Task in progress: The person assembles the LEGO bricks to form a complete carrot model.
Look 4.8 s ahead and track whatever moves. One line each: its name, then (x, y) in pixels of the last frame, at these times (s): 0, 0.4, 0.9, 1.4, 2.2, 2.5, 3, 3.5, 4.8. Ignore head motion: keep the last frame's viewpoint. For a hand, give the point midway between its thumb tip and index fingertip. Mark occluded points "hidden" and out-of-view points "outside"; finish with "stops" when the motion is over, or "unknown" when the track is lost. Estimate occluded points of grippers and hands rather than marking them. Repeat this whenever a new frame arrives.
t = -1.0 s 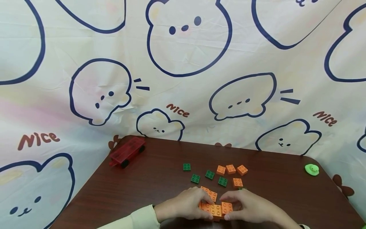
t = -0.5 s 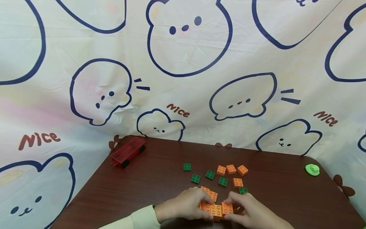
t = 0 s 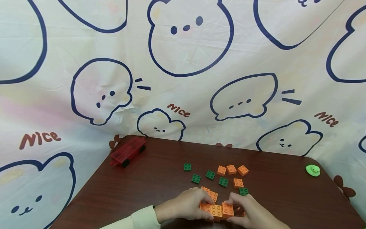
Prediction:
left hand: (211, 213) (212, 213) (211, 213) (211, 212) (212, 212) (212, 213) (212, 213) (212, 212) (204, 190)
right hand: (224, 214) (223, 214) (223, 215) (223, 215) (224, 219) (225, 220) (225, 219) (225, 219) (214, 217)

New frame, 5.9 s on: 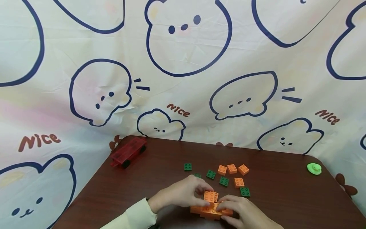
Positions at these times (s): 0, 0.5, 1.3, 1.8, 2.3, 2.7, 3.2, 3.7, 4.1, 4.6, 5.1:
orange square LEGO brick: (209, 197) (207, 203) stops
left hand: (208, 198) (206, 203) stops
right hand: (215, 215) (215, 213) (215, 213) (214, 214) (214, 213) (214, 214) (214, 214) (214, 214) (214, 205) (213, 195) (212, 196)

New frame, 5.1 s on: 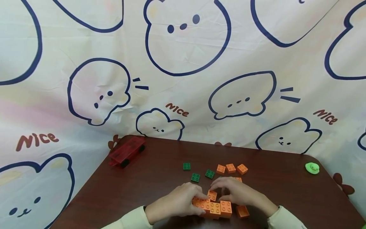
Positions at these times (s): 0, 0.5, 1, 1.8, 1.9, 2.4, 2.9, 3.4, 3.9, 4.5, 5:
orange square LEGO brick: (212, 195) (213, 196) (215, 196) (225, 189) (225, 188) (224, 193) (222, 198) (221, 202) (216, 204) stops
right hand: (210, 196) (209, 197) (211, 197) (217, 191) (218, 191) (218, 197) (215, 202) (215, 208) (213, 210) (212, 213) (214, 215)

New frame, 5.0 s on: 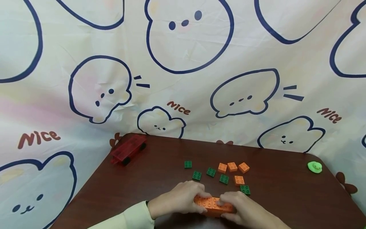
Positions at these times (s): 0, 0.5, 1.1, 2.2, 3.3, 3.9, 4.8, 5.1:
orange square LEGO brick: hidden hidden hidden (243, 211) (242, 205) (241, 203) (221, 196) (210, 199)
left hand: (206, 205) (207, 205) (207, 205) (206, 205) (207, 203) (199, 206) (193, 205) (193, 204)
right hand: (215, 214) (214, 213) (216, 213) (226, 211) (234, 208) (234, 205) (216, 201) (205, 204)

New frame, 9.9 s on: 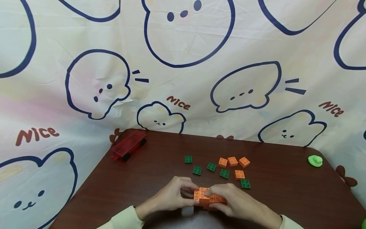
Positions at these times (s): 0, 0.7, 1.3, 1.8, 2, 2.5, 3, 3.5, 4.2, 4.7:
orange LEGO brick assembly: (211, 200) (211, 199) (212, 197) (212, 197) (210, 194) (207, 189) (206, 189) (206, 189) (210, 189) (210, 189)
orange square LEGO brick: (204, 193) (204, 193) (205, 192) (205, 192) (202, 188) (199, 182) stops
left hand: (197, 197) (201, 195) (203, 195) (204, 196) (202, 192) (199, 186) (198, 180) (198, 180) (202, 183) (201, 187)
right hand: (203, 203) (201, 200) (204, 196) (207, 197) (205, 194) (206, 190) (206, 190) (205, 190) (231, 174) (232, 172)

